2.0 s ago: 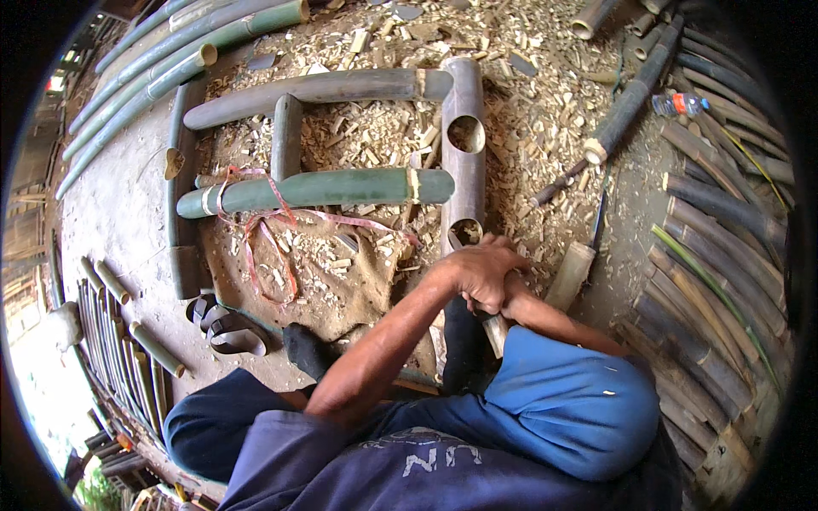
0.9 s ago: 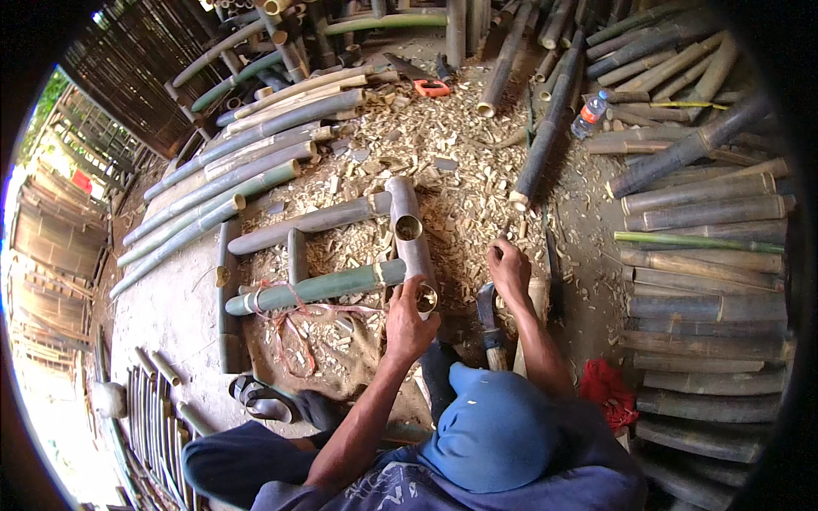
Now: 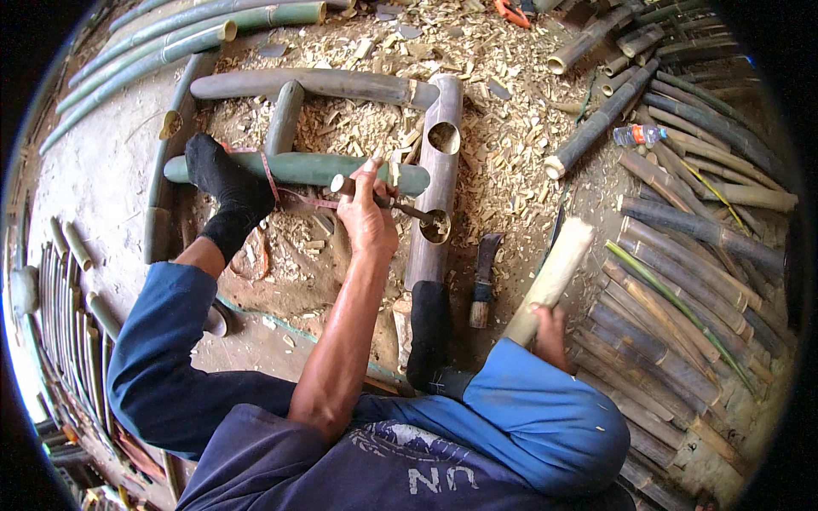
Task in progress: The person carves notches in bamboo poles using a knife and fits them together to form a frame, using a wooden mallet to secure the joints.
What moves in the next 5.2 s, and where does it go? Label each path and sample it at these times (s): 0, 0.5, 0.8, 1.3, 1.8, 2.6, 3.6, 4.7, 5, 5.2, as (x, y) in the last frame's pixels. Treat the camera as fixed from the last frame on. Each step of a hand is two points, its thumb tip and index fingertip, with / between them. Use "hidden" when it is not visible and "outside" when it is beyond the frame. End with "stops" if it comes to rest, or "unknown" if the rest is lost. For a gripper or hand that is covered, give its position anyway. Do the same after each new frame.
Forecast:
metal chisel: (386, 202) (402, 197) (404, 203) (408, 216) (413, 232) hidden (388, 206) (497, 255) (520, 267) (524, 280)
pale wooden club mallet: (547, 286) (462, 163) (416, 200) (430, 197) (444, 177) (402, 214) (461, 166) (438, 210) (569, 230) (577, 308)
left hand: (370, 163)/(380, 166) (391, 162)/(392, 169) (409, 178)/(406, 169) (410, 183)/(406, 172) (424, 211)/(439, 210) (397, 208)/(405, 186) (378, 169)/(389, 179) (454, 198)/(444, 184) (503, 268)/(505, 255) (496, 290)/(497, 271)
right hand: (536, 305)/(546, 293) (493, 231)/(482, 122) (481, 236)/(418, 178) (491, 240)/(428, 172) (499, 237)/(457, 151) (481, 247)/(403, 190) (515, 238)/(487, 143) (505, 263)/(458, 189) (553, 291)/(588, 218) (549, 338)/(583, 293)

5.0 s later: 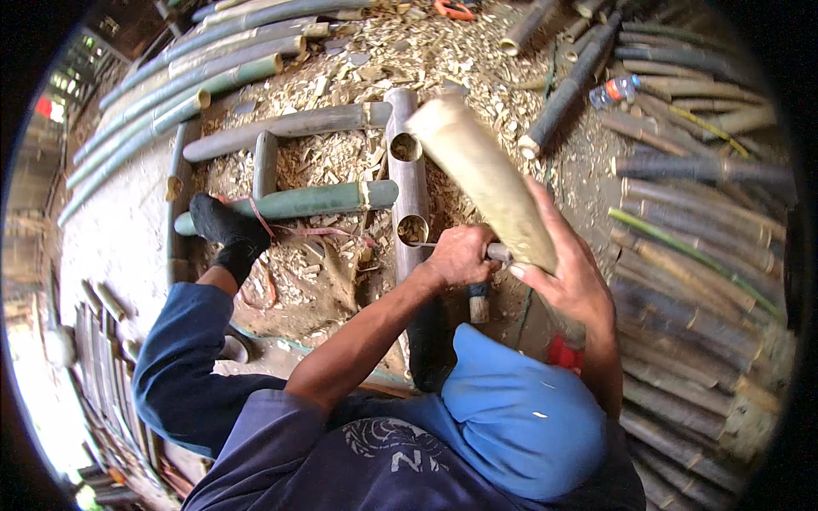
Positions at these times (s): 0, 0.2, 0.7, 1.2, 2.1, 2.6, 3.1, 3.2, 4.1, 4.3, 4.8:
metal chisel: (460, 248) (446, 257) (444, 243) (433, 238) (449, 213) (425, 223) (478, 172) (500, 184) stops
pale wooden club mallet: (498, 198) (560, 281) (530, 267) (501, 231) (535, 201) (526, 267) (539, 258) stops
long dark green bamboo pole: (570, 87) (570, 87) (570, 87) (570, 87) (570, 87) (570, 87) (570, 87) (570, 87) (568, 103) (560, 112) (541, 134)
left hand: (486, 259)/(487, 245) (488, 282)/(487, 263) (479, 258)/(477, 244) (468, 242)/(467, 229) (464, 209)/(464, 206) (447, 240)/(462, 219) (358, 198)/(321, 157) (353, 207)/(319, 169) (393, 206)/(366, 175) (475, 234)/(461, 219) (433, 292)/(425, 269)
right hand: (519, 268)/(533, 182) (541, 320)/(574, 266) (504, 309)/(550, 259) (487, 294)/(531, 234) (515, 255)/(558, 189) (509, 296)/(539, 268) (477, 186)/(488, 160) (490, 161)/(511, 143) (499, 211)/(497, 205) (460, 268)/(460, 251) (540, 154)/(508, 157)

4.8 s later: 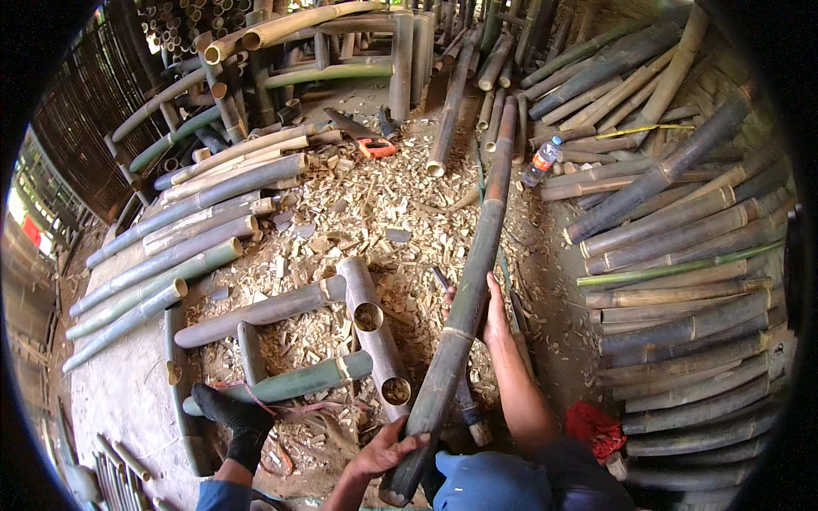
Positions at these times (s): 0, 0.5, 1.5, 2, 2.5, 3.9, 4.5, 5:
long dark green bamboo pole: (474, 281) (474, 270) (477, 292) (450, 251) (507, 207) (475, 402) (559, 304) (286, 376)
left hand: (428, 440)/(419, 419) (419, 468)/(385, 441) (443, 395)/(422, 326) (476, 404)/(378, 278) (498, 379)/(434, 283) (527, 420)/(509, 347) (496, 425)/(470, 331) (386, 422)/(397, 392)
right hand: (491, 276)/(464, 289) (484, 278)/(463, 287) (423, 363)/(426, 282) (690, 349)/(682, 33) unknown

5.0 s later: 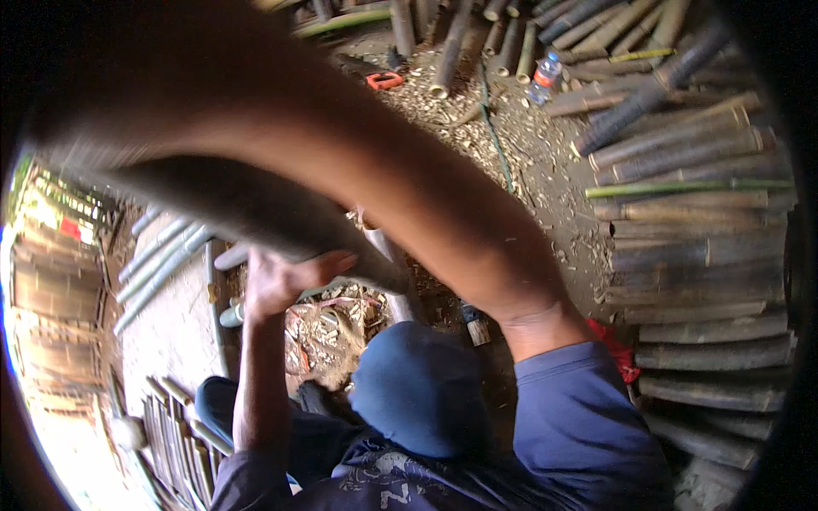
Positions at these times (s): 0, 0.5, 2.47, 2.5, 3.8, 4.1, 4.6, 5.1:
curved carving knife with wooden handle: (473, 319) (473, 319) (473, 319) (473, 319) (479, 308) (450, 289) (446, 275) (415, 249)
long dark green bamboo pole: (243, 204) (239, 217) (487, 155) (485, 153) (474, 134) stops
left hand: (336, 273)/(336, 238) (332, 269)/(322, 229) (449, 288)/(426, 282) (453, 274)/(432, 272) (457, 324)/(453, 302) (460, 320)/(475, 267) (440, 273)/(444, 232) (395, 255)/(363, 224)
right hand: (238, 92)/(255, 51) (176, 91)/(191, 43) (496, 127)/(493, 128) (494, 133)/(496, 134) (465, 315)/(479, 290) (454, 285)/(469, 275) (456, 273)/(455, 258) (406, 249)/(405, 247)

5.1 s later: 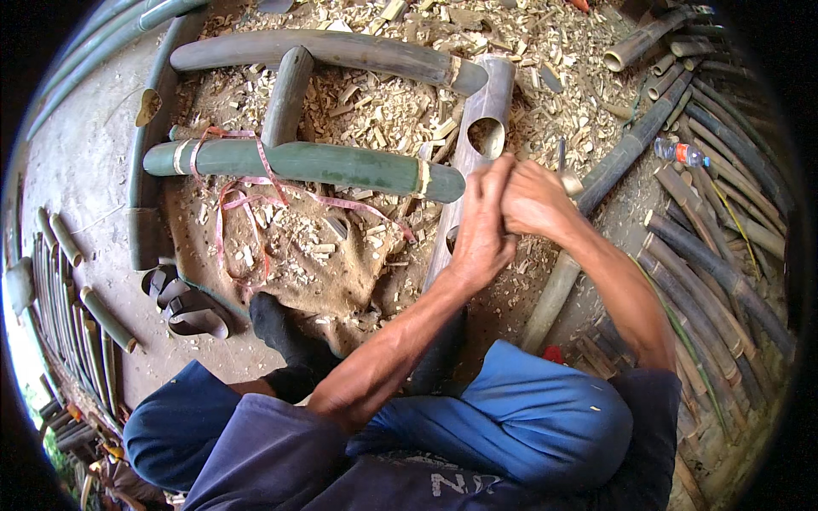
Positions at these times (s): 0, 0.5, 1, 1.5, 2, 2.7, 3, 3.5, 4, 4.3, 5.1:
curved carving knife with wooden handle: (511, 211) (496, 262) (484, 273) (489, 268) (482, 266) (487, 303) (498, 305) (495, 303) (481, 312) (500, 258) (509, 224)
left hand: (507, 222)/(507, 157) (538, 276)/(549, 210) (514, 296)/(548, 235) (522, 285)/(550, 217) (516, 291)/(538, 233) (486, 313)/(522, 279) (509, 309)/(534, 253) (508, 309)/(531, 258) (478, 322)/(521, 286) (508, 294)/(551, 261) (517, 241)/(501, 171)
right hand: (504, 205)/(503, 199) (529, 255)/(526, 238) (503, 285)/(498, 266) (520, 274)/(512, 255) (506, 286)/(498, 262) (474, 298)/(468, 272) (485, 293)/(481, 263) (487, 292)/(480, 264) (464, 281)/(467, 264) (505, 258)/(510, 246) (502, 223)/(500, 217)

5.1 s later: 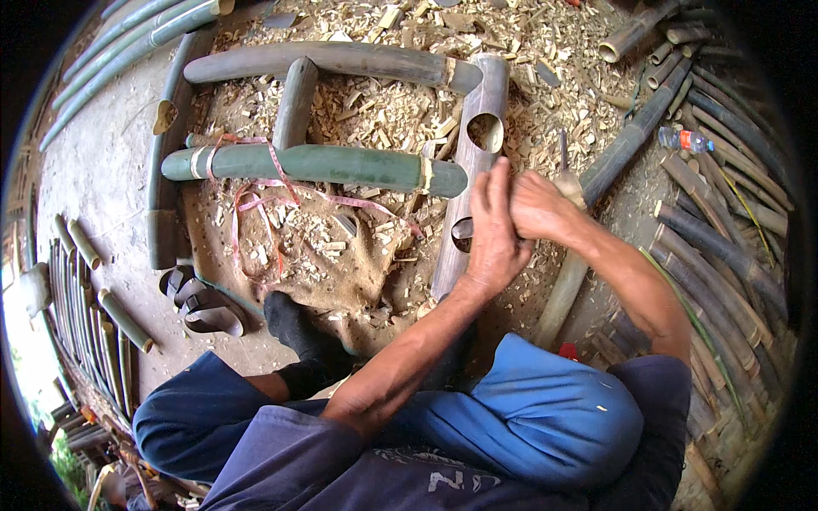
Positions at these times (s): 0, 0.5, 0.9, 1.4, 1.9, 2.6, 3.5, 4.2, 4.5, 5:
curved carving knife with wooden handle: (511, 211) (516, 285) (463, 322) (427, 297) (433, 282) (472, 304) (484, 248) (434, 309) (428, 244) (457, 305)
left hand: (525, 233)/(503, 163) (521, 300)/(555, 227) (480, 308)/(518, 249) (402, 323)/(393, 296) (408, 305)/(402, 289) (480, 341)/(452, 318) (471, 244)/(465, 237) (401, 323)/(398, 304) (393, 247)/(387, 233) (451, 335)/(430, 332)
right hand: (510, 217)/(508, 212) (505, 292)/(497, 258) (467, 285)/(459, 265) (456, 267)/(434, 276) (455, 259)/(436, 266) (473, 274)/(467, 278) (482, 225)/(469, 222) (458, 287)/(439, 286) (451, 245)/(426, 248) (465, 273)/(457, 283)

